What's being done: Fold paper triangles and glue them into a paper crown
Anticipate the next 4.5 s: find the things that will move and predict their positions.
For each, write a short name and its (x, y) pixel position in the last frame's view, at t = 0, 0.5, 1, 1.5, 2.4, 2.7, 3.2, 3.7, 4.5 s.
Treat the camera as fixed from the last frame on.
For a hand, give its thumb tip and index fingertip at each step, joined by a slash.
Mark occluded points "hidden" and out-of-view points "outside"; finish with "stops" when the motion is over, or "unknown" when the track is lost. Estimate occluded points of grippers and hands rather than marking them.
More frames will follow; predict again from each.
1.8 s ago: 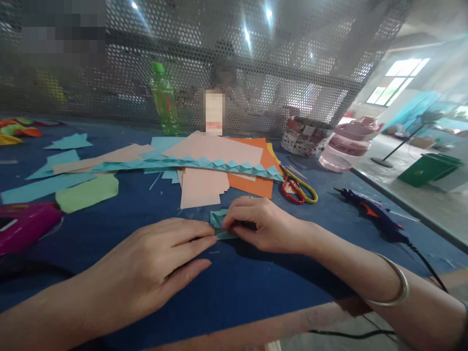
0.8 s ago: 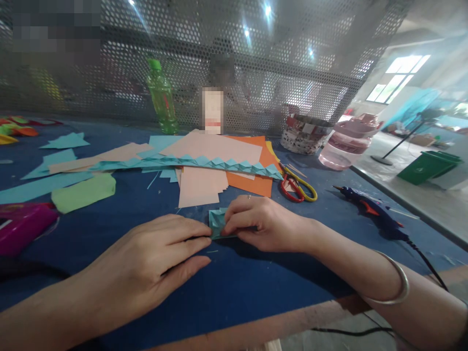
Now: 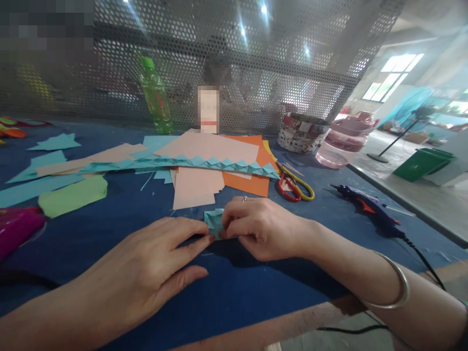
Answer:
left hand: (201, 267)/(214, 244) (202, 263)/(214, 243) (199, 265)/(214, 246) (197, 257)/(216, 234) (199, 259)/(213, 243) (198, 259)/(213, 241) (202, 262)/(215, 241) (203, 260)/(213, 241) (199, 258)/(212, 242)
right hand: (240, 232)/(225, 247) (239, 234)/(229, 248) (246, 216)/(221, 225) (231, 230)/(222, 235) (232, 229)/(220, 237) (234, 231)/(223, 240) (233, 231)/(225, 240) (234, 229)/(228, 242) (240, 228)/(234, 243)

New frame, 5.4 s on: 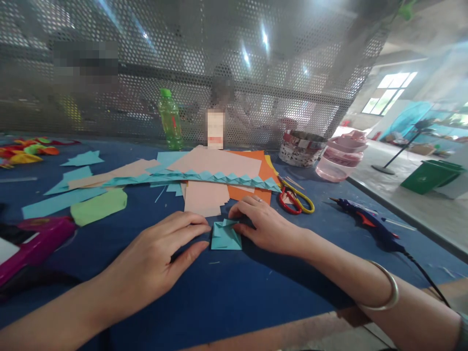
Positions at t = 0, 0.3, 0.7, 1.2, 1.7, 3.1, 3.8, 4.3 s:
small blue folded paper triangle: (226, 235) (226, 237) (215, 232) (214, 233) (212, 233) (213, 244) stops
left hand: (203, 246)/(214, 232) (207, 240)/(215, 225) (212, 234)/(211, 231) (207, 235)/(207, 238) (198, 234)/(205, 236) (205, 251)/(203, 263) (208, 239)/(199, 245) (208, 241)/(205, 237)
right hand: (236, 225)/(232, 221) (235, 220)/(233, 222) (229, 225)/(223, 219) (223, 229)/(225, 231) (217, 279)/(218, 216) (222, 259)/(229, 259) (217, 246)/(223, 235) (218, 249)/(222, 238)

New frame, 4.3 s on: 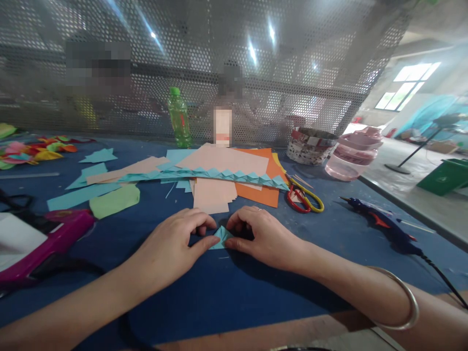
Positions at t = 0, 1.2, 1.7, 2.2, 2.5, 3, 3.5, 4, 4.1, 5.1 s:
small blue folded paper triangle: (222, 238) (221, 233) (223, 234) (224, 236) (223, 227) (219, 226) stops
left hand: (217, 236)/(214, 232) (216, 231)/(215, 237) (217, 233)/(217, 237) (218, 234)/(217, 238) (214, 228)/(210, 234) (220, 228)/(214, 229) (224, 233)/(222, 239) (220, 237)/(212, 250) (220, 238)/(201, 253) (205, 231)/(191, 247)
right hand: (226, 244)/(231, 233) (226, 237)/(227, 234) (229, 231)/(227, 234) (229, 230)/(226, 237) (219, 248)/(225, 229) (224, 230)/(229, 236) (227, 226)/(231, 236) (223, 237)/(231, 242) (223, 236)/(230, 243) (228, 230)/(246, 235)

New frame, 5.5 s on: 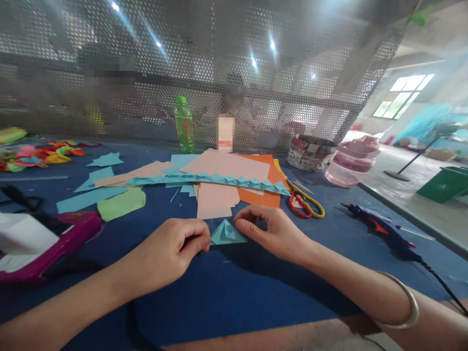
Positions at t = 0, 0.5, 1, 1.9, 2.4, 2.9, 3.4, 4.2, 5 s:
small blue folded paper triangle: (227, 233) (229, 252) stops
left hand: (210, 238)/(201, 254) (226, 252)/(219, 249) (222, 249)/(220, 249) (221, 250)/(218, 248) (221, 250)/(219, 247) (220, 250)/(219, 248) (221, 246)/(222, 251) (215, 248)/(215, 261) (214, 249)/(220, 261)
right hand: (237, 225)/(236, 226) (231, 246)/(226, 227) (231, 253)/(236, 242) (231, 256)/(225, 245) (229, 258)/(225, 242) (235, 253)/(229, 245) (238, 251)/(231, 247) (238, 253)/(228, 258) (238, 254)/(234, 261)

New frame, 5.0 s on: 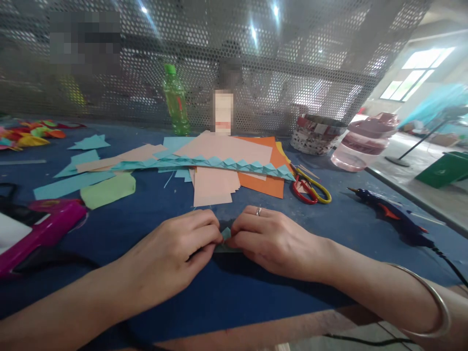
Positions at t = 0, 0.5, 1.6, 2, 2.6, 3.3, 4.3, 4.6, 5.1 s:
small blue folded paper triangle: (227, 240) (227, 240) (226, 240) (228, 240) (229, 240) (229, 240) (233, 246) (255, 241) (258, 240)
long chain of blue paper triangles: (201, 163) (201, 163) (201, 163) (201, 163) (201, 163) (201, 163) (178, 156) (172, 155) (177, 155)
dark blue hot glue gun: (391, 214) (391, 214) (391, 214) (391, 214) (391, 214) (391, 214) (391, 214) (391, 214) (385, 198)
left hand: (212, 238)/(219, 250) (215, 234)/(220, 243) (205, 250)/(225, 255) (215, 254)/(226, 257) (225, 263)/(232, 261) (231, 265)/(227, 255) unknown
right hand: (239, 244)/(234, 249) (239, 239)/(232, 244) (246, 245)/(238, 255) (240, 246)/(249, 253) (242, 244)/(248, 252) (245, 242)/(250, 250) (236, 247)/(237, 232) (261, 234)/(247, 221) (404, 205)/(394, 210)

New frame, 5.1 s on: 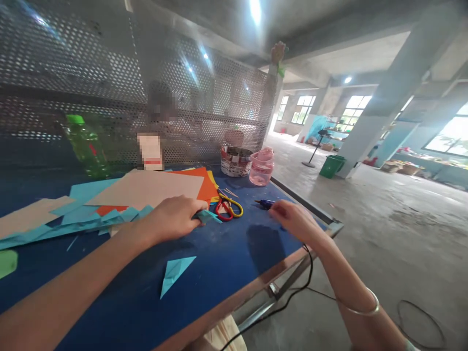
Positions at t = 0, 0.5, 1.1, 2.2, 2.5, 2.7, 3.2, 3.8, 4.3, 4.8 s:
long chain of blue paper triangles: (84, 222) (71, 231) (69, 233) (72, 231) (71, 231) (72, 229) (70, 231) (74, 229) stops
dark blue hot glue gun: (273, 207) (279, 209) (273, 211) (260, 230) (260, 228) (258, 228) (256, 233) stops
left hand: (204, 219)/(202, 220) (205, 222)/(204, 224) (201, 225)/(204, 224) (209, 216)/(209, 221) (210, 214)/(206, 226) (206, 216)/(201, 229) stops
right hand: (270, 213)/(271, 216) (280, 215)/(288, 219) (267, 229)/(263, 224) (253, 248)/(250, 243) (252, 247)/(249, 242) (251, 246)/(248, 242) (249, 250)/(248, 249) (247, 250)/(256, 258) (247, 249)/(253, 254) (249, 250)/(257, 258)

